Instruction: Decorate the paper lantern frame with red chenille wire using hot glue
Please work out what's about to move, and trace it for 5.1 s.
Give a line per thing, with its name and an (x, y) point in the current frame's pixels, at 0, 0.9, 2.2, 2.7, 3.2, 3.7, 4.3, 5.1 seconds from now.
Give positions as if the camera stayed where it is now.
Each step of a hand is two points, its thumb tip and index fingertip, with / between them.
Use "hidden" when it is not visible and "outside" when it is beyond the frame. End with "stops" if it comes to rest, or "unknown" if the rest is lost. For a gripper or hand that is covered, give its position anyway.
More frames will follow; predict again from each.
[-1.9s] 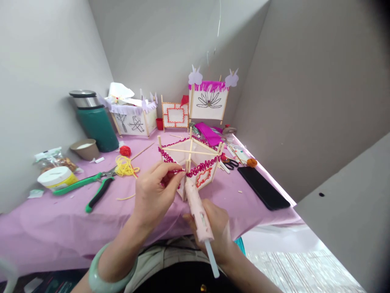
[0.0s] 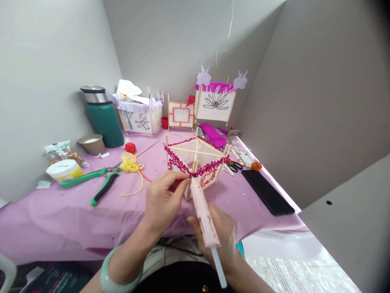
pink hot glue gun: (204, 213) (203, 210) (206, 213) (204, 212) (227, 221) (236, 196) (223, 183) (223, 183)
black-handled scissors: (235, 166) (235, 166) (235, 166) (235, 166) (235, 166) (235, 166) (233, 164) (282, 189)
left hand: (187, 181)/(190, 180) (188, 182)/(190, 179) (189, 183)/(189, 181) (189, 185)/(189, 182) (183, 187)/(184, 182) (175, 191)/(172, 188) (175, 194)/(174, 192) (182, 192)/(181, 187)
right hand: (191, 216)/(199, 223) (192, 214)/(196, 216) (193, 217)/(199, 221) (193, 217)/(201, 224) (212, 219)/(217, 221) (232, 200)/(237, 191) (233, 167)/(236, 162) (276, 190)/(273, 177)

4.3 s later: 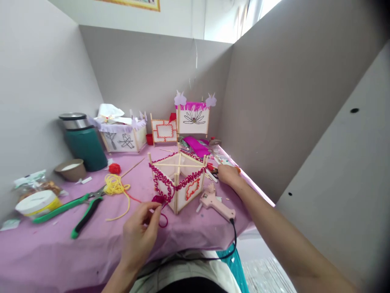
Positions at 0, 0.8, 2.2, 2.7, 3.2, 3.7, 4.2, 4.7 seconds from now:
black-handled scissors: (214, 172) (249, 188) (193, 212) (192, 212) stops
dark red yarn ball with loose strand: (159, 202) (164, 205) (167, 200) (153, 199) (153, 198) (153, 199) hidden hidden
left hand: (161, 209)/(160, 207) (166, 206)/(166, 200) (170, 199)/(172, 200) (171, 197)/(174, 197) (171, 196)/(175, 196) (171, 196)/(175, 195) (170, 195)/(174, 195) (170, 196)/(175, 198)
right hand: (215, 174)/(217, 170) (247, 190)/(245, 179) (191, 223)/(186, 216) (188, 222)/(185, 215) (186, 221)/(181, 214) (185, 222)/(187, 219) (186, 221)/(187, 216) (186, 221)/(187, 213)

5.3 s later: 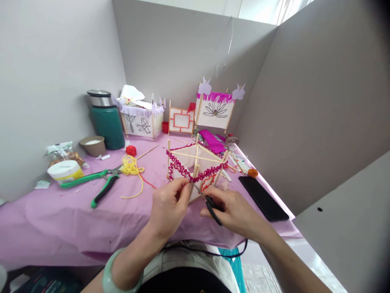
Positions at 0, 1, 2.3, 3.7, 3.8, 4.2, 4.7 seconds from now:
pink hot glue gun: (222, 186) (222, 186) (249, 204) (222, 199) (222, 198) (222, 198) (225, 198)
black-handled scissors: (210, 204) (180, 203) (126, 162) stops
left hand: (188, 185)/(192, 187) (180, 209)/(183, 207) (172, 142)/(173, 142) (177, 150)/(177, 144) stops
right hand: (199, 212)/(205, 206) (180, 226)/(174, 199) (259, 219)/(237, 206) (217, 216)/(213, 199) (216, 214)/(213, 197) (217, 214)/(213, 200) (217, 213)/(215, 203)

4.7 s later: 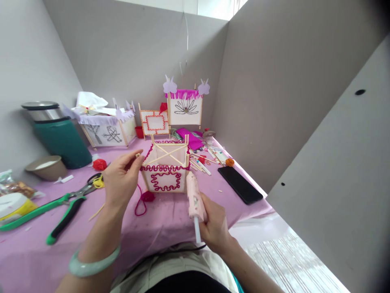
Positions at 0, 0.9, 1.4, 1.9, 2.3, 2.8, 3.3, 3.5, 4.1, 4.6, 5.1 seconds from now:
pink hot glue gun: (194, 197) (194, 199) (190, 196) (195, 198) (207, 189) (206, 184) (212, 193) stops
paper lantern with dark red wavy trim: (166, 168) (166, 168) (166, 168) (166, 168) (166, 168) (167, 168) (161, 158) (157, 157) (156, 160) (160, 142) (156, 144)
left hand: (143, 157)/(142, 150) (143, 157)/(142, 150) (143, 157)/(142, 149) (143, 158)/(141, 150) (134, 164)/(131, 157) (145, 185)/(149, 181) (139, 179)/(144, 176) (135, 175)/(141, 172) (137, 181)/(142, 182) (133, 178)/(131, 166) (136, 180)/(133, 171)
right hand: (192, 214)/(191, 203) (191, 216)/(190, 199) (189, 214)/(188, 195) (192, 213)/(190, 199) (207, 199)/(210, 185) (203, 189)/(204, 183) (182, 172)/(179, 169) (175, 169)/(173, 167) (175, 176)/(173, 173) (173, 166)/(174, 166) (168, 168)/(171, 169)

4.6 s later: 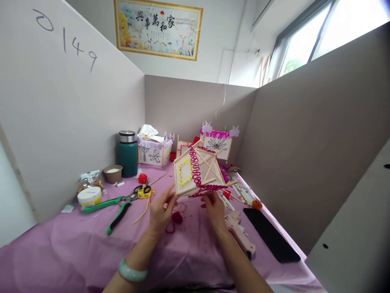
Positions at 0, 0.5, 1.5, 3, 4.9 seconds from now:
paper lantern with dark red wavy trim: (198, 171) (195, 172) (185, 182) (189, 177) (183, 172)
left hand: (175, 196)/(174, 186) (177, 198)/(175, 190) (169, 197)/(171, 199) (171, 194)/(172, 188) (172, 179)/(169, 177)
right hand: (204, 194)/(203, 194) (200, 194)/(201, 196) (202, 199)/(199, 195) (203, 196)/(201, 193) (188, 187)/(190, 187)

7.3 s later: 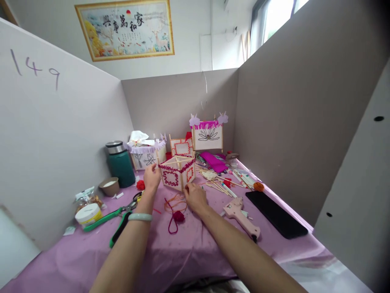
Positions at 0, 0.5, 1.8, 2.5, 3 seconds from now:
left hand: (161, 166)/(158, 163) (165, 175)/(162, 172) (163, 174)/(162, 169) (166, 177)/(163, 175) (169, 186)/(165, 183)
right hand: (184, 191)/(186, 187) (188, 184)/(190, 180) (196, 181)/(193, 167) (193, 183)/(194, 177) (191, 186)/(193, 182)

